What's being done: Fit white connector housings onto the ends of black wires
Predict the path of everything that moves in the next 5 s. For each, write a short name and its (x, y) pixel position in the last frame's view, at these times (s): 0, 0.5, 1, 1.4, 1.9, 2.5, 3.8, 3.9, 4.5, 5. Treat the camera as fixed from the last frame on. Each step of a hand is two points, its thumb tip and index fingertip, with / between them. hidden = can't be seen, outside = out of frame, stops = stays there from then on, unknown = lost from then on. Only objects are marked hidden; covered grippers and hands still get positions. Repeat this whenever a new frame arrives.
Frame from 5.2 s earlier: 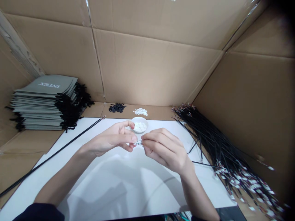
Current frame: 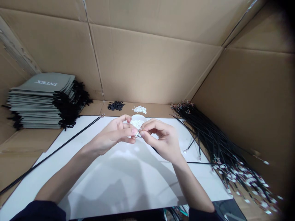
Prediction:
black wire: (189, 162) (189, 163) (189, 164) (189, 159) (178, 151) (176, 151) (187, 155) (189, 157) stops
white connector housing: (137, 133) (136, 132) (139, 129) (139, 123) (137, 122) (135, 123) (137, 128) (138, 130) (137, 133) (137, 134)
left hand: (139, 131)/(131, 124) (136, 130)/(129, 122) (135, 131)/(138, 131) (131, 130)/(138, 131) (131, 125)/(137, 127) (130, 124)/(134, 126) (131, 128)/(134, 133) (130, 129)/(134, 135) (135, 135)/(136, 136) (133, 136)/(137, 147)
right hand: (140, 133)/(143, 137) (140, 132)/(142, 135) (141, 129)/(143, 133) (140, 128)/(143, 127) (141, 128)/(142, 126) (139, 132)/(138, 130) (148, 123)/(141, 129) (142, 129)/(139, 134) (140, 139)/(140, 138) (140, 140)/(139, 138)

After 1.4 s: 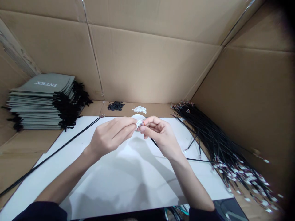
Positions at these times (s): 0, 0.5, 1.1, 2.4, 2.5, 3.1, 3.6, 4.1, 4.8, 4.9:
black wire: (189, 159) (178, 151) (176, 151) (187, 154) (189, 157) (189, 156) (190, 158) (186, 152) (188, 153) (188, 152)
white connector housing: (139, 123) (137, 123) (135, 123) (137, 128) (138, 130) (137, 134) (137, 135) (138, 131) (139, 135) (139, 137)
left hand: (131, 130)/(138, 131) (131, 125)/(137, 127) (130, 124)/(134, 126) (131, 129)/(134, 133) (130, 129)/(134, 135) (135, 135)/(136, 136) (133, 136)/(137, 147) (135, 133)/(137, 136) (139, 137)/(137, 136) (140, 141)/(139, 133)
right hand: (140, 128)/(143, 127) (141, 128)/(141, 126) (139, 132)/(138, 130) (148, 123)/(141, 129) (142, 129)/(139, 134) (140, 139)/(140, 138) (140, 140)/(139, 138) (138, 141)/(141, 134) (139, 150)/(139, 137) (139, 152)/(139, 139)

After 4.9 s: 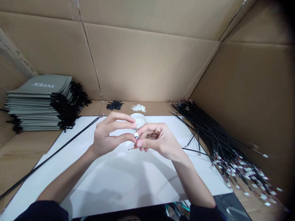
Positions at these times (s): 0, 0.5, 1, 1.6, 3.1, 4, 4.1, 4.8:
black wire: (184, 149) (186, 150) (189, 152) (177, 146) (187, 149) (178, 148) (178, 148) (178, 151)
white connector housing: (136, 135) (132, 141) (136, 143) (135, 128) (135, 134) (133, 132) (133, 132) (132, 137)
left hand: (138, 139)/(135, 131) (134, 142)/(132, 142) (132, 137)/(134, 145) (132, 127)/(135, 132) (139, 136)/(131, 136) (136, 134)/(132, 135) (135, 134)/(131, 135) (136, 139)/(131, 140)
right hand: (136, 150)/(136, 138) (134, 141)/(134, 143) (137, 140)/(137, 146) (139, 130)/(138, 134) (142, 138)/(139, 136) (139, 131)/(138, 133) (137, 131)/(137, 132) (134, 138)/(135, 142)

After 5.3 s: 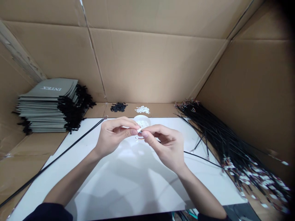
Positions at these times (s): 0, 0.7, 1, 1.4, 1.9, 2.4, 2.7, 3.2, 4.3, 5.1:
black wire: (186, 152) (185, 149) (185, 144) (184, 151) (180, 153) (181, 156) (180, 153) (179, 153) (186, 156) (190, 153)
left hand: (137, 132)/(139, 131) (139, 135)/(137, 135) (138, 135)/(136, 135) (139, 137)/(138, 137) (139, 134)/(138, 135) (136, 132)/(139, 130) (133, 129)/(136, 132) (131, 128)/(134, 130) (138, 129)/(141, 131) (142, 134)/(143, 133)
right hand: (142, 133)/(141, 135) (143, 136)/(144, 141) (144, 137)/(140, 141) (142, 138)/(143, 143) (142, 134)/(144, 139) (144, 124)/(144, 127) (144, 126)/(145, 127) (140, 126)/(141, 129) (142, 132)/(143, 136) (147, 136)/(149, 142)

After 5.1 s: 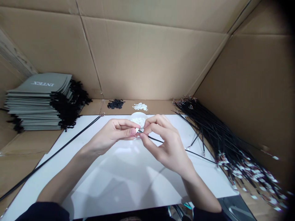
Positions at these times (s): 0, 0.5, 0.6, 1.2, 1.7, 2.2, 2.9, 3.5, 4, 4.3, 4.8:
black wire: (187, 150) (189, 151) (189, 152) (188, 152) (181, 147) (184, 152) (190, 157) (184, 154) (186, 158) (184, 157) (173, 143)
white connector housing: (137, 130) (137, 130) (137, 130) (138, 130) (138, 127) (139, 125) (137, 119) (142, 111) (136, 119) (126, 133) (127, 131)
left hand: (139, 131)/(140, 130) (139, 131)/(140, 129) (139, 131)/(140, 129) (140, 131)/(140, 129) (137, 127)/(140, 126) (134, 128)/(136, 129) (132, 120)/(133, 123) (134, 119)/(136, 122) (134, 119)/(134, 122) (130, 125)/(129, 130) (130, 123)/(129, 131)
right hand: (144, 133)/(145, 140) (145, 134)/(146, 141) (145, 134)/(146, 141) (143, 132)/(142, 138) (144, 128)/(141, 134) (145, 124)/(143, 127) (142, 122)/(144, 123) (142, 119)/(149, 121) (141, 120)/(143, 118) (131, 132)/(130, 132) (133, 127)/(134, 130)

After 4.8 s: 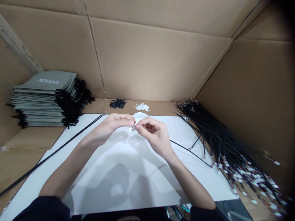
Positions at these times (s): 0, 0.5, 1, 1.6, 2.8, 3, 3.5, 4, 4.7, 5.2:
black wire: (176, 143) (178, 146) (176, 143) (176, 142) (203, 162) (204, 162) (161, 146) (192, 157) (179, 148) (162, 150)
white connector housing: (130, 130) (136, 125) (136, 127) (132, 133) (139, 132) (140, 133) (140, 129) (141, 129) (141, 130) (137, 120)
left hand: (134, 122)/(132, 130) (138, 123)/(136, 130) (138, 123)/(140, 124) (131, 123)/(131, 125) (143, 132)/(142, 134) (144, 132)/(142, 135) (142, 129)/(141, 132) (144, 130)/(142, 131) (142, 132)/(142, 131) (137, 121)/(139, 116)
right hand: (136, 126)/(137, 129) (143, 122)/(144, 126) (141, 123)/(142, 128) (137, 128)/(137, 131) (142, 137)/(144, 142) (142, 137)/(145, 143) (143, 132)/(144, 138) (143, 129)/(145, 136) (146, 128)/(142, 135) (143, 124)/(143, 128)

